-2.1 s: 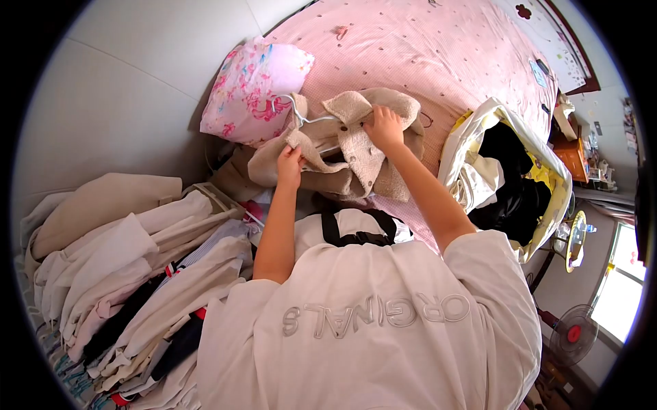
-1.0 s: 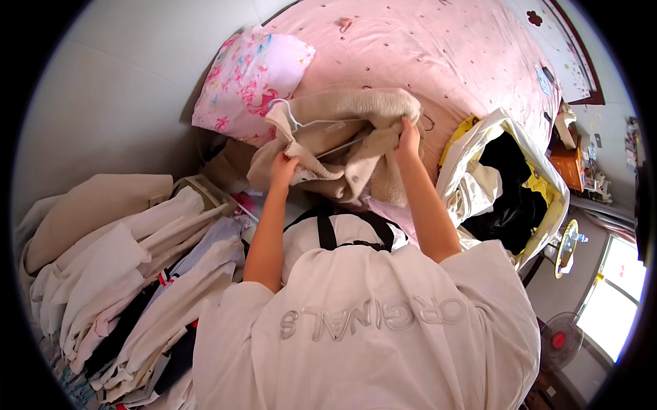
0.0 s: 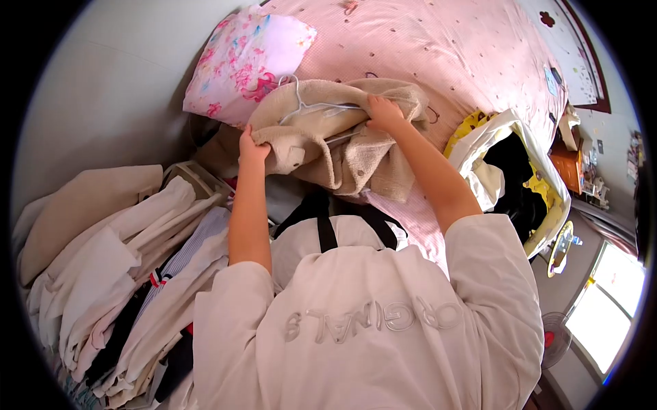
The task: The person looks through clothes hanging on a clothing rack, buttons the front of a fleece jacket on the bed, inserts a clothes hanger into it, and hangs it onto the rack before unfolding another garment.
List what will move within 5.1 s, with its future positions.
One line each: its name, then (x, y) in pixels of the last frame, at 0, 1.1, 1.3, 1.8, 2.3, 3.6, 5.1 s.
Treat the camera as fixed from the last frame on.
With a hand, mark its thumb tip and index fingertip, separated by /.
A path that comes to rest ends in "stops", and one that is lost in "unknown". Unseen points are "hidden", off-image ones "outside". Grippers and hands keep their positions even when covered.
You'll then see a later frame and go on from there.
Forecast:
beige fleece jacket: (341, 138) (347, 140) (343, 143) (348, 143) (343, 141) (316, 116) (477, 293)
pale blue clothes hanger: (304, 108) (300, 107) (301, 105) (299, 105) (302, 105) outside (260, 32)
left hand: (249, 122)/(259, 120) (304, 166)/(307, 162) (296, 169)/(300, 162) (323, 167)/(320, 164) (288, 121)/(282, 115) (222, 124)/(124, 101) (332, 319)/(269, 268)
right hand: (370, 121)/(370, 96) (365, 147)/(361, 143) (365, 149)/(361, 140) (371, 152)/(389, 139) (364, 108)/(363, 95) (441, 66)/(450, 43) (534, 272)/(569, 269)

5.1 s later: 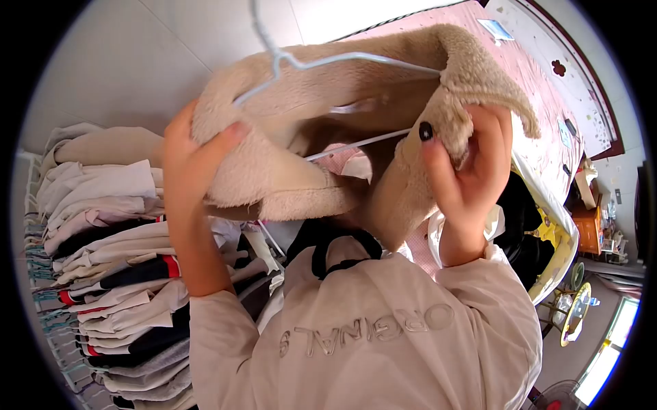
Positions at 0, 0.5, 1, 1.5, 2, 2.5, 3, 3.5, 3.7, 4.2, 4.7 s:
beige fleece jacket: (344, 128) (365, 169) (353, 166) (353, 168) (359, 168) stops
pale blue clothes hanger: (287, 61) (344, 134) (343, 140) stops
left hand: (246, 120)/(234, 100) (335, 148)/(318, 144) (325, 152)/(319, 156) (340, 153)/(339, 155) (348, 154)/(346, 153) (347, 156)/(344, 155) (351, 161)/(350, 154) (347, 159)/(345, 156) (348, 158)/(346, 159) stops
right hand: (427, 138)/(446, 105) (368, 163)/(371, 153) (351, 159)/(354, 147) (353, 149)/(356, 151) (354, 148)/(356, 149) (351, 152)/(352, 152) (350, 152)/(349, 154) (351, 155)/(354, 155) (354, 154)/(357, 154) (351, 157)/(352, 157) (349, 160)/(351, 158)

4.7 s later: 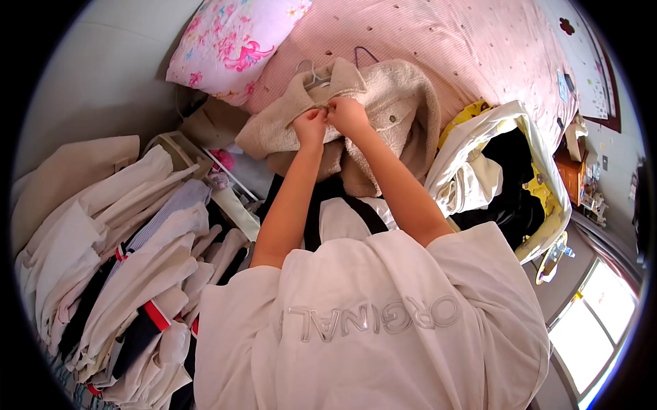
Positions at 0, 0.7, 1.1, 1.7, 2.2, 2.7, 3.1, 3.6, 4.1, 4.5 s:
beige fleece jacket: (343, 127) (344, 128) (342, 128) (341, 128) (341, 126) (341, 126) (339, 121) (339, 111) (337, 113) (337, 117)
left hand: (323, 108)/(325, 112) (324, 111)/(324, 114) (322, 112)/(325, 117) (322, 109)/(324, 114) (322, 110)/(323, 112) (320, 107)/(320, 105) (340, 143)/(328, 133) (325, 117)/(315, 110) (323, 122)/(313, 122) (306, 132)/(308, 130)
right hand: (329, 114)/(330, 110) (333, 113)/(330, 104) (328, 112)/(329, 108) (327, 105)/(327, 100) (329, 105)/(333, 103) (332, 102)/(332, 97) (354, 139)/(360, 133) (345, 132)/(349, 122) (347, 131)/(352, 128) (350, 131)/(352, 126)

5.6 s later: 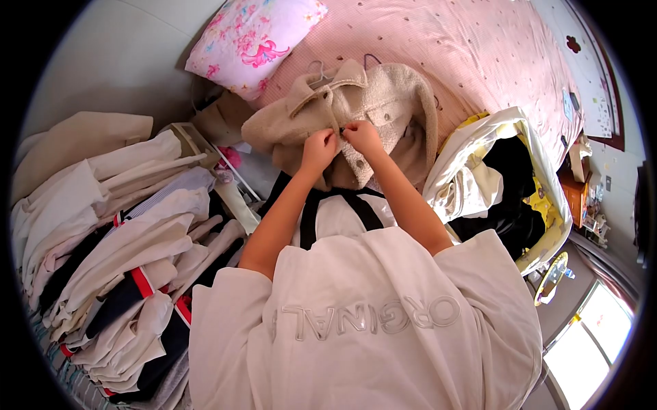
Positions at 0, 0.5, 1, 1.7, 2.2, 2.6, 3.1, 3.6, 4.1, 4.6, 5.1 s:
beige fleece jacket: (343, 119) (340, 118) (339, 116) (338, 113) stops
left hand: (335, 137)/(333, 133) (332, 132)/(334, 133) (339, 130)/(335, 133) (329, 121)/(326, 121) (326, 114)/(324, 115) (326, 116)/(323, 117) (323, 124)/(320, 126) (321, 115)/(320, 120) (321, 118)/(318, 122) (322, 115)/(321, 119) (328, 121)/(317, 107)
right hand: (345, 133)/(346, 133) (342, 130)/(341, 134) (337, 126)/(343, 134) (339, 117)/(338, 114) (331, 118)/(337, 116) (334, 117)/(337, 117) (335, 124)/(335, 124) (330, 116)/(332, 112) (333, 116)/(328, 110) (335, 112)/(335, 107) (345, 134)/(348, 129)

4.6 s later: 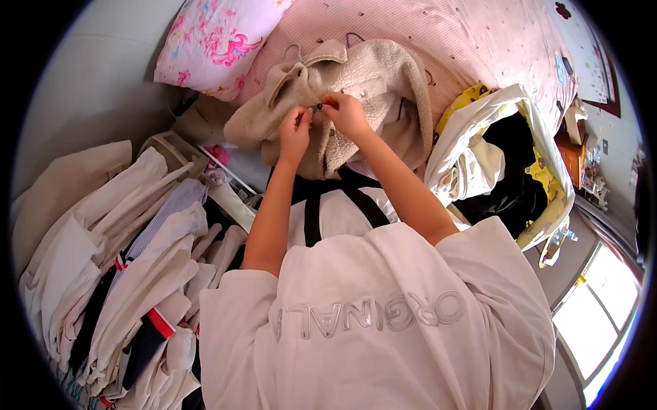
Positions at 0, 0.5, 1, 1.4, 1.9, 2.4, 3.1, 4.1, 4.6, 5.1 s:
beige fleece jacket: (328, 98) (328, 101) (326, 106) (326, 108) (326, 112) (328, 111) (326, 110) (329, 105) stops
left hand: (310, 112)/(310, 116) (317, 117)/(303, 103) (318, 145)/(314, 141) (315, 145)/(316, 143) (324, 148)/(324, 143) (328, 147)/(326, 139) (329, 145)/(327, 142) (333, 132)/(334, 132) (329, 141)/(329, 140) (330, 139)/(329, 142)
right hand: (324, 108)/(324, 102) (337, 128)/(339, 122) (337, 140)/(338, 133) (339, 139)/(342, 135) (339, 142)/(335, 136) (340, 140)/(337, 136) (337, 138)/(338, 137) (339, 139)/(337, 128) (339, 138)/(336, 128) (337, 133)/(335, 130)

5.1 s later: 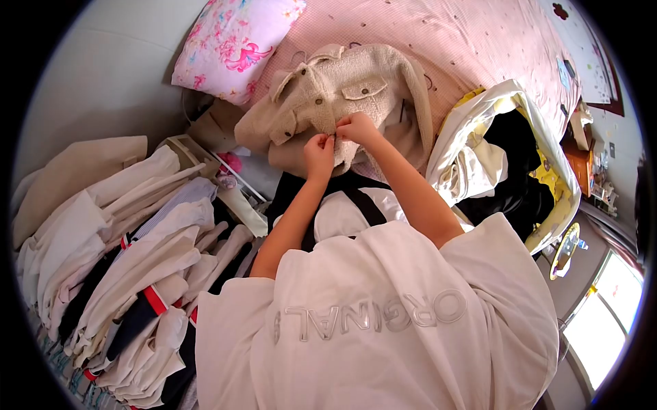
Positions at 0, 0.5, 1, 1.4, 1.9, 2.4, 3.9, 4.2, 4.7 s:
left hand: (331, 137)/(331, 140) (329, 136)/(327, 139) (330, 133)/(322, 137) (327, 131)/(324, 135) (327, 129)/(323, 133) (327, 133)/(325, 136) (324, 140)/(318, 135) (319, 147)/(317, 138) (319, 161)/(313, 156)
right hand: (338, 131)/(336, 129) (336, 131)/(338, 128) (337, 130)/(339, 122) (334, 131)/(339, 126) (336, 131)/(338, 123) (338, 128)/(340, 132) (342, 151)/(344, 145) (332, 158)/(335, 159) (332, 164)/(339, 160)

